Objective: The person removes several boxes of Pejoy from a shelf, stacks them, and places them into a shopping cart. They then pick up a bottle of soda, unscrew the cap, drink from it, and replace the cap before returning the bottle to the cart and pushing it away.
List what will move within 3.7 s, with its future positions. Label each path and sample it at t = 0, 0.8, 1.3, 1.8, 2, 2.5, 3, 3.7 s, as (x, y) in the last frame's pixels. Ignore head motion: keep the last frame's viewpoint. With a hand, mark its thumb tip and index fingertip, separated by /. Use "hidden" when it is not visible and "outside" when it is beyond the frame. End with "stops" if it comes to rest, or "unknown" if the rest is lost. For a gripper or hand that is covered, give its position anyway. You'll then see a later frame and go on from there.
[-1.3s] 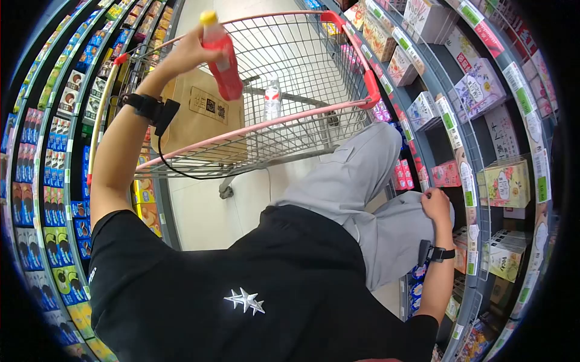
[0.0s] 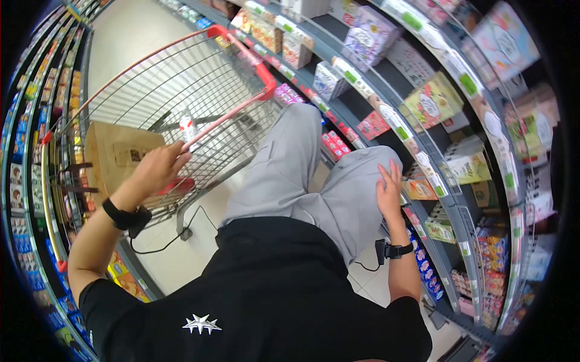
wire shopping cart with red trim: (163, 127) (135, 145) (134, 133) (141, 105) (143, 87) (144, 62) (137, 67) (139, 48)
left hand: (188, 159)/(178, 157) (162, 129)/(157, 135) (153, 120)/(151, 126) (154, 112)/(148, 120) (153, 112)/(147, 117) (156, 78)/(150, 86) (153, 55)/(149, 62) (156, 51)/(152, 58)
right hand: (380, 181)/(380, 166) (378, 187)/(386, 166) (335, 150)/(337, 145) (315, 190)/(315, 197) (320, 195)/(318, 204) (269, 152)/(267, 158) (277, 164)/(280, 169) (240, 128)/(247, 134)

